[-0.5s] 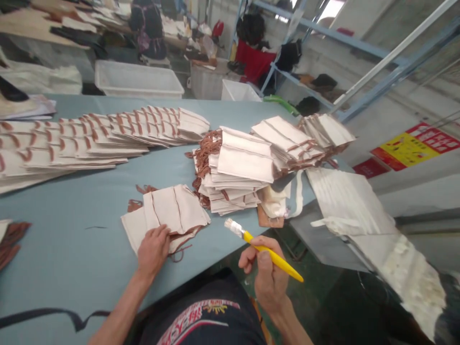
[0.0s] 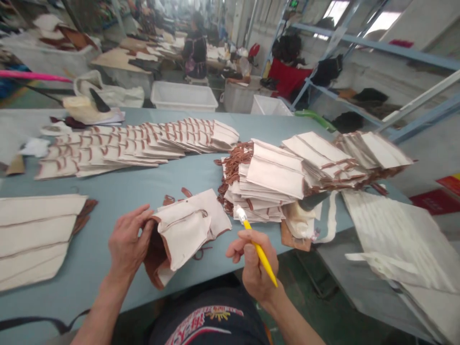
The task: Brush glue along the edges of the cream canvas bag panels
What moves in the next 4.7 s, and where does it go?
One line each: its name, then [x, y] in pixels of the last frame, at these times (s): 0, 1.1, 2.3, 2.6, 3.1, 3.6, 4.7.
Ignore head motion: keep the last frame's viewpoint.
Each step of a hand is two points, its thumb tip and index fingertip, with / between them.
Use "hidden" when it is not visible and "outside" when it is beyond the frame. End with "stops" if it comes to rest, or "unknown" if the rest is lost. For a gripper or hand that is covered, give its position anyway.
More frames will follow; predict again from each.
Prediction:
yellow-handled glue brush: [257, 246] [252, 267] [210, 240] [205, 256] hidden hidden [184, 322]
cream canvas bag panel with brown lining: [182, 234] [166, 254] [179, 274] [150, 263] [149, 264] [143, 266] [143, 284]
left hand: [153, 221]/[156, 215] [139, 259]/[143, 246] [164, 277]/[172, 283] [139, 294]/[141, 320] [135, 295]/[138, 316] [136, 297]/[145, 309] [141, 311]/[147, 333]
right hand: [247, 245]/[236, 238] [265, 265]/[240, 254] [221, 225]/[211, 238] [215, 238]/[201, 255] unknown

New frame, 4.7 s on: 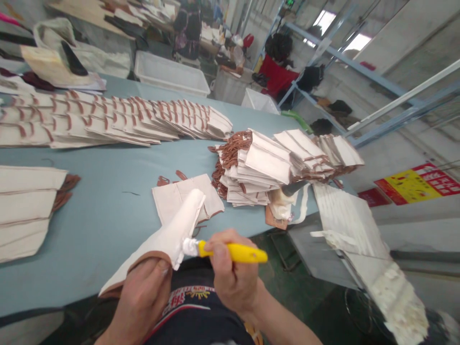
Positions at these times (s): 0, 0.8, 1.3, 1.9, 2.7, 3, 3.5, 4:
yellow-handled glue brush: [223, 251] [226, 221] [223, 234] [197, 215] [190, 204] [205, 181] [212, 201] [177, 327]
cream canvas bag panel with brown lining: [162, 243] [170, 242] [174, 258] [170, 263] [169, 249] [177, 231] [167, 239] [144, 256]
left hand: [164, 263]/[171, 279] [157, 234]/[157, 230] [165, 261]/[166, 241] [154, 259]/[165, 243] [152, 240]/[166, 231] [151, 258]/[152, 250] [151, 268]/[163, 268] [138, 278]/[145, 285]
right hand: [217, 252]/[202, 261] [243, 204]/[222, 219] [207, 233]/[192, 231] [196, 215]/[181, 223] [182, 202]/[172, 204] [201, 175]/[194, 178] [204, 199]/[191, 197] outside/[140, 327]

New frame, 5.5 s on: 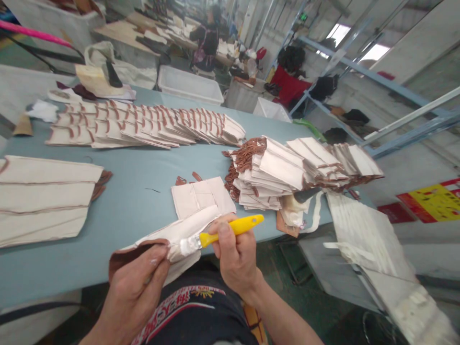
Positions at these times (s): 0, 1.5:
yellow-handled glue brush: [217, 235] [218, 224]
right hand: [222, 224]/[206, 240] [212, 203]/[209, 226]

